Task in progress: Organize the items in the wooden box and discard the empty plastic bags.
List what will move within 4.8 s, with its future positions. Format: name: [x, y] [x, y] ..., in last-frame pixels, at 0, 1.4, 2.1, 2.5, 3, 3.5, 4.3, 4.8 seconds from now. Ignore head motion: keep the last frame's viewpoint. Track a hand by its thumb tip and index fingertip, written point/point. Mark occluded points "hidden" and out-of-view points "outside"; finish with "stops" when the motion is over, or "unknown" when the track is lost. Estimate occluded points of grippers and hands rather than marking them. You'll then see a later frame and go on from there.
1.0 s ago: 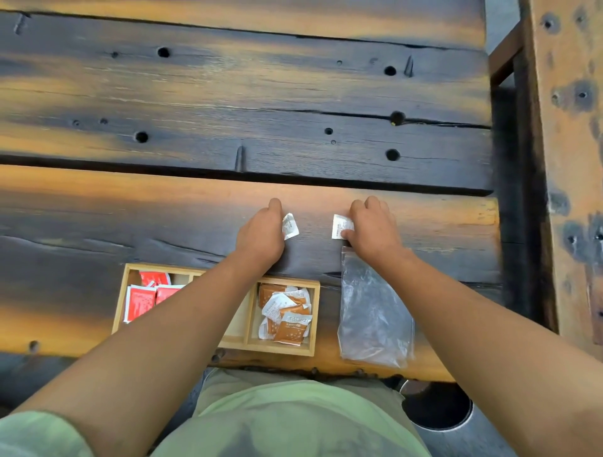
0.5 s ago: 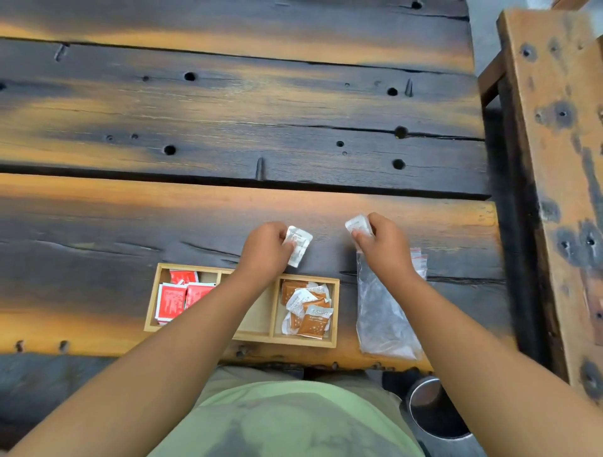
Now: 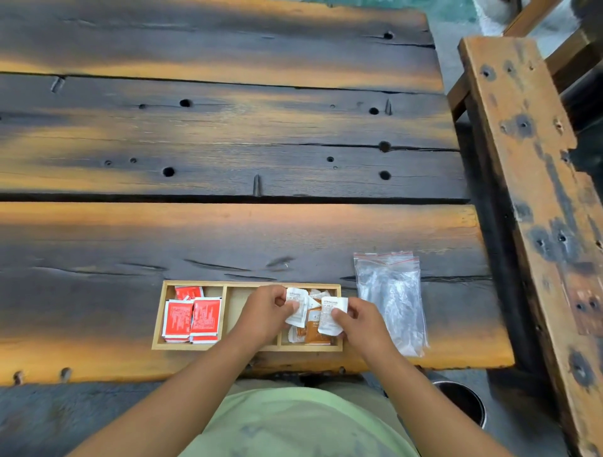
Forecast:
small white sachet: [297, 307] [301, 315] [305, 316] [303, 318] stops
clear plastic zip bags: [391, 300] [391, 300] [391, 300] [391, 300] [391, 300] [398, 308] [397, 298] [359, 277]
left hand: [296, 303]/[293, 309] [300, 308]/[285, 300] [303, 308]/[295, 304] [345, 310]/[345, 304] [386, 318]/[366, 291] [384, 299]/[375, 301] [378, 285]/[374, 275] [315, 264]/[325, 258]
right hand: [333, 310]/[333, 316] [325, 307]/[343, 304] [340, 317]/[347, 324] [379, 317]/[383, 319] [428, 302]/[434, 299] [413, 298]/[427, 302] [417, 285]/[412, 288] [393, 290]/[385, 285]

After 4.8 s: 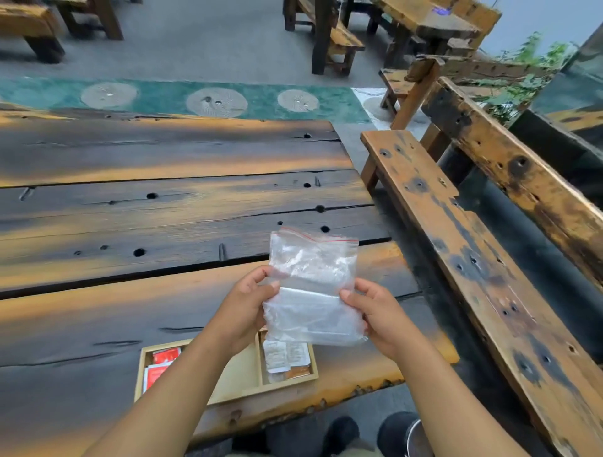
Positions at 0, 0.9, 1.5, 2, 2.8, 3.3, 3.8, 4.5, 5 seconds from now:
clear plastic zip bags: [314, 288] [375, 336] [498, 408] outside outside outside [459, 455] [445, 450] [456, 443]
left hand: [280, 287]/[287, 280] [357, 321]/[344, 310] [471, 381]/[475, 379] [581, 437]/[589, 437] [573, 411]/[582, 410] [497, 427]/[507, 434] [442, 425]/[446, 428] [430, 420]/[427, 423] [440, 428]/[439, 425]
right hand: [339, 294]/[333, 291] [404, 325]/[405, 329] [531, 427]/[546, 393] outside outside outside outside outside outside

